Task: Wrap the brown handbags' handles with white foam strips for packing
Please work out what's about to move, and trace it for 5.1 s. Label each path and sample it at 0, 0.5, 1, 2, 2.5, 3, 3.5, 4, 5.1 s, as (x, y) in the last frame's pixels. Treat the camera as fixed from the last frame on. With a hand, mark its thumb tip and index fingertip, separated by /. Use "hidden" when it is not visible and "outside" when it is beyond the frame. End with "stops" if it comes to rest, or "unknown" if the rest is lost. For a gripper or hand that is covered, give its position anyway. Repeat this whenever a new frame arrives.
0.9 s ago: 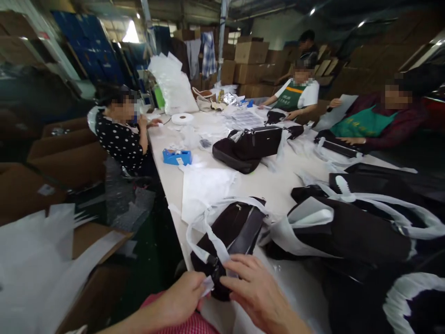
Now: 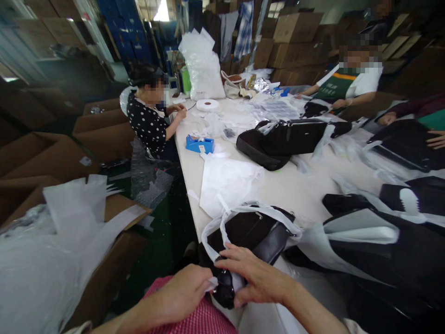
white foam strip: (212, 283) (211, 283) (207, 293) (207, 292) (208, 295) (208, 298) (206, 298) (210, 283) (208, 285)
left hand: (212, 281)/(211, 298) (203, 284)/(207, 296) (205, 301)/(206, 302) (207, 292)/(210, 302) unknown
right hand: (232, 305)/(216, 267) (226, 285)/(216, 273) (228, 300)/(217, 294) (225, 294)/(212, 284) (227, 295)/(214, 281) (229, 298)/(223, 299) (232, 292)/(217, 280) (230, 284)/(216, 268) (229, 282)/(219, 273)

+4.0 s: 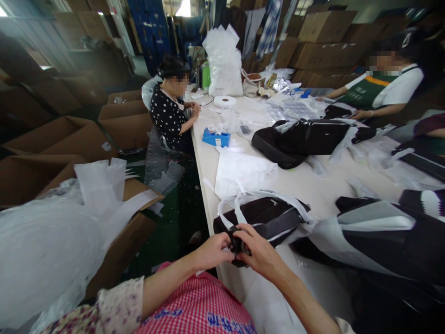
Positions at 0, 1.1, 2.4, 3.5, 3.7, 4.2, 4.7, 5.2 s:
white foam strip: (226, 251) (224, 252) (217, 269) (234, 252) (237, 249) (236, 249) stops
left hand: (233, 257)/(232, 252) (231, 256)/(234, 255) (239, 248)/(238, 251) stops
right hand: (244, 254)/(232, 240) (243, 253)/(234, 244) (239, 250)/(236, 247) (247, 252)/(236, 244) (248, 252)/(236, 243) (244, 255)/(236, 236) (239, 250)/(237, 253) (240, 246)/(237, 253)

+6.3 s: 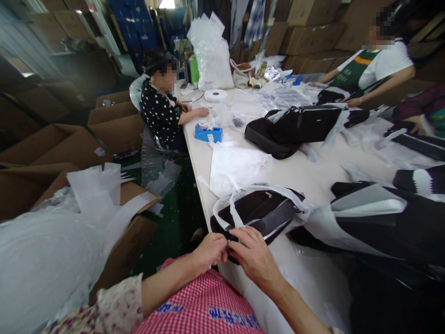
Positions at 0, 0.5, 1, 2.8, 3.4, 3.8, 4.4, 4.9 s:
white foam strip: hidden hidden (227, 247) (216, 246) (214, 249) (230, 239) (226, 240) (229, 243)
left hand: (230, 240)/(229, 251) (229, 242)/(229, 253) (228, 248)/(227, 252) (241, 246)/(228, 239) (245, 249)/(232, 243) (237, 240)/(227, 244) (230, 242)/(225, 246) (232, 239)/(224, 241)
right hand: (236, 247)/(230, 247) (228, 249)/(230, 247) (227, 248)/(227, 245) outside outside (243, 285)/(238, 296) (234, 241)/(231, 255) (233, 243)/(229, 256)

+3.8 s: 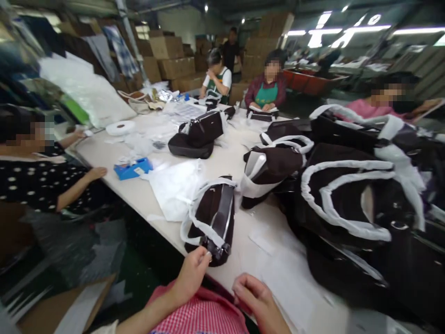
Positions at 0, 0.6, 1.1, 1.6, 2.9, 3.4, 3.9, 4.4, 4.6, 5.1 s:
left hand: (212, 252)/(208, 263) (209, 260)/(207, 268) (209, 255)/(204, 264) (208, 256)/(207, 257) (203, 253)/(198, 257) (200, 252)/(199, 251) (196, 264)/(195, 261) (193, 266)/(195, 261) (189, 260)/(190, 251) (197, 268)/(197, 264)
right hand: (235, 286)/(238, 299) (211, 256)/(216, 270) (211, 259)/(215, 272) (209, 262)/(215, 269) (201, 258)/(198, 256) (200, 251)/(199, 246) (197, 254)/(195, 249) (203, 261)/(189, 256) (192, 246)/(185, 252) (184, 255)/(178, 270)

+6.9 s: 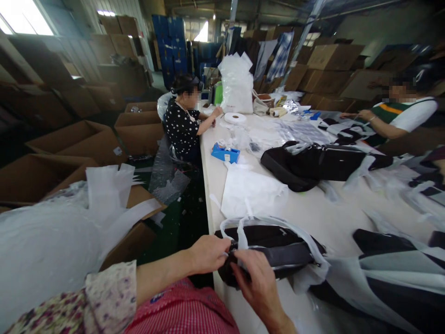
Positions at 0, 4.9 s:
dark brown handbag with foam-wrapped straps: (271, 250) outside

